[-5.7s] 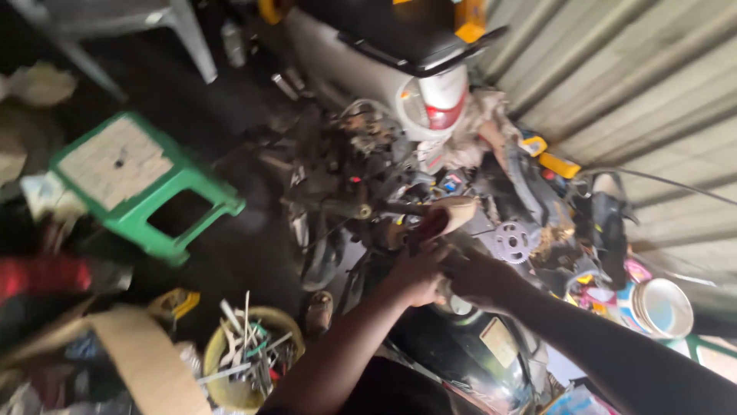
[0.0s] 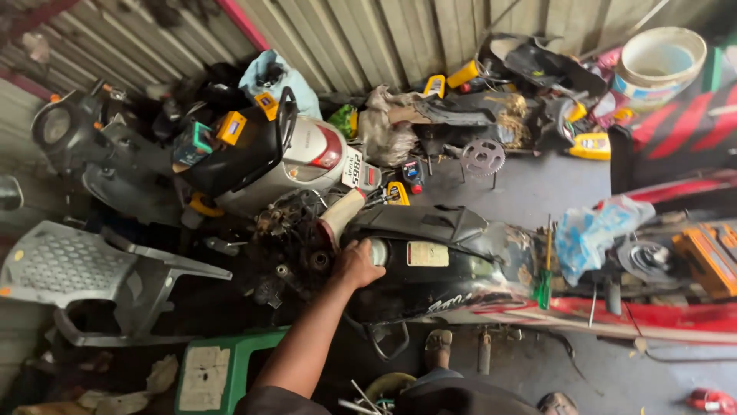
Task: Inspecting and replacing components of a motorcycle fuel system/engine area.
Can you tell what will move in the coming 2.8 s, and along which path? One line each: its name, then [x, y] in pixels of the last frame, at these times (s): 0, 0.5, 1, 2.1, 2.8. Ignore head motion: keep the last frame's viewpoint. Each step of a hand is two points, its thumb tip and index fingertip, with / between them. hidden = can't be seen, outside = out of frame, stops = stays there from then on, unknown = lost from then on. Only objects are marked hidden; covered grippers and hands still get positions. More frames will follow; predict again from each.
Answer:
worn silver fuel cap: [375, 252] [383, 250] [388, 249] [392, 256] [399, 255]
left hand: [381, 266]/[368, 247] [387, 266]/[378, 242] [392, 273]/[380, 257] [399, 267]/[382, 256] [397, 263]/[377, 252]

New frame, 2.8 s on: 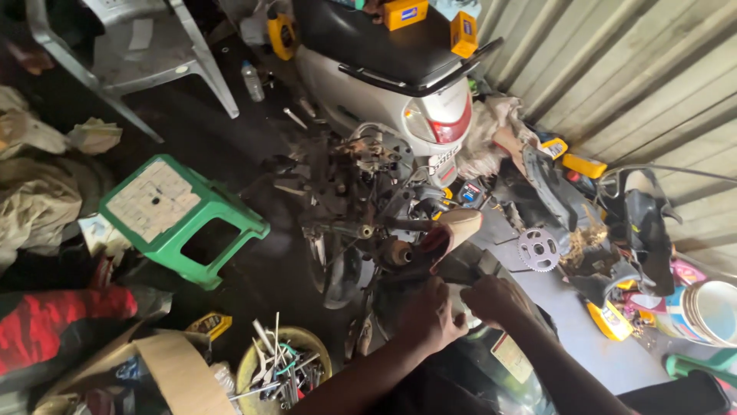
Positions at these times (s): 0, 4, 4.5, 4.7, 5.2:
worn silver fuel cap: [463, 305] hidden hidden hidden [408, 339]
right hand: [468, 299]/[474, 305] outside outside outside outside

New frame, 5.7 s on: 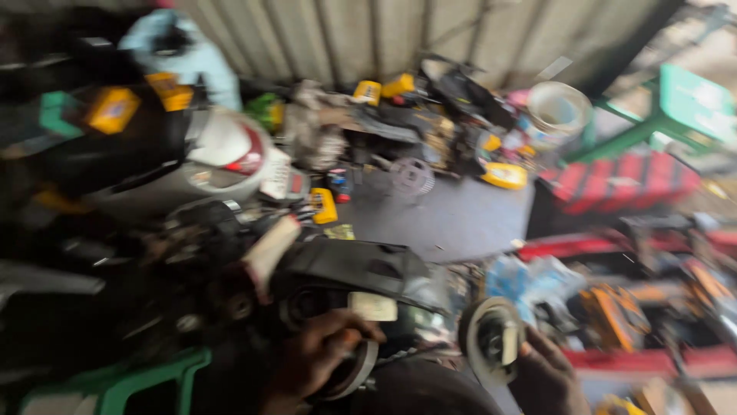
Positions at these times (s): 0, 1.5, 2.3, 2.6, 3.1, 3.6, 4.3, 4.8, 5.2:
worn silver fuel cap: [349, 367] [353, 402] [338, 409] [341, 401] [340, 400] [340, 394] [338, 388] [323, 399] outside
chrome and black fuel cap with key: [493, 339] [312, 364] [291, 366] [299, 356] [297, 349] [296, 340] [294, 334] [286, 360] [295, 391]
left hand: [350, 335]/[370, 336] [349, 392]/[367, 339] [340, 386]/[363, 339] [343, 386]/[356, 332] [337, 378]/[353, 323] [334, 373]/[342, 313] [332, 361]/[343, 311] [327, 367]/[341, 302] [341, 396]/[362, 331]
right hand: [529, 341]/[505, 319] [442, 336]/[432, 324] [407, 336]/[406, 304] [393, 322]/[393, 309] [387, 323]/[389, 316] [384, 327]/[379, 316] [387, 312]/[380, 291] [391, 325]/[381, 298] [408, 352]/[394, 330]

